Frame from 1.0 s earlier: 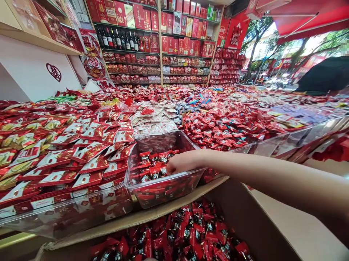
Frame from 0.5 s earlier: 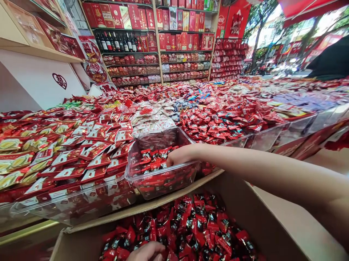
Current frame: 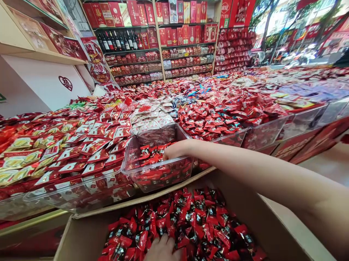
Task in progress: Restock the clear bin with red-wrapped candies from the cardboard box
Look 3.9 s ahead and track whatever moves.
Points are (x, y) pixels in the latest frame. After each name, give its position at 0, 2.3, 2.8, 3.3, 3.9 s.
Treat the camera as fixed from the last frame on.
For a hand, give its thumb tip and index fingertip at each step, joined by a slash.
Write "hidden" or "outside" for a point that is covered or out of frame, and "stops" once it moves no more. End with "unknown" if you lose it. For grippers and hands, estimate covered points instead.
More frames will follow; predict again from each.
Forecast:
red-wrapped candy: hidden (149, 139) (153, 144) (159, 148) hidden
left hand: (176, 254)/(182, 252) (151, 142)/(156, 136) (154, 145)/(157, 139) (155, 151)/(158, 151) (166, 158)/(169, 159)
right hand: (168, 171)/(169, 170) (169, 164)/(167, 167) (170, 164)/(168, 167) (168, 162)/(168, 166) (167, 151)/(166, 155)

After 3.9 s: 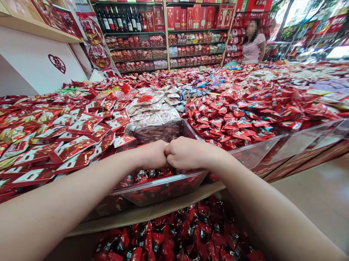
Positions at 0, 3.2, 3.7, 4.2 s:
right hand: (171, 158)/(169, 161) outside unknown

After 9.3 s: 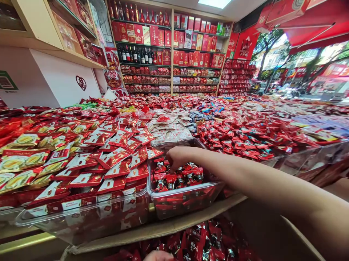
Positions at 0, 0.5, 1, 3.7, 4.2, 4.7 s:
right hand: (172, 169)/(172, 164) (171, 167)/(171, 162) outside (170, 169)/(167, 168) unknown

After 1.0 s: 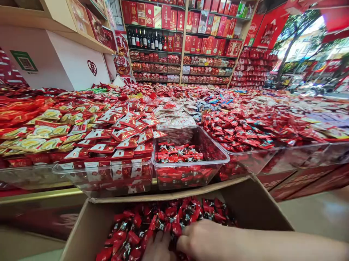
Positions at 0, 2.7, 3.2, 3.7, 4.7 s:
right hand: outside/(185, 259) (170, 144)/(167, 144) unknown

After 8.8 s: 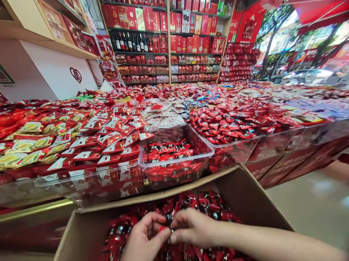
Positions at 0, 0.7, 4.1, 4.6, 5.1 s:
red-wrapped candy: (167, 230) (167, 221) hidden hidden hidden
left hand: (169, 227)/(165, 223) (162, 221)/(162, 218) unknown
right hand: (171, 244)/(172, 238) (173, 228)/(173, 223) (170, 197)/(163, 196) (171, 224)/(171, 221) (174, 230)/(171, 220)

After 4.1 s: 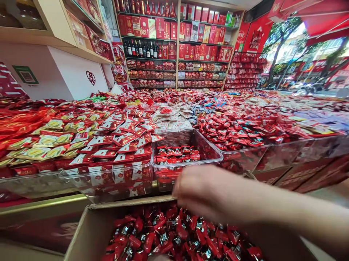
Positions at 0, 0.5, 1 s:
right hand: (184, 197)/(176, 196) (180, 225)/(179, 223) (182, 232)/(180, 222)

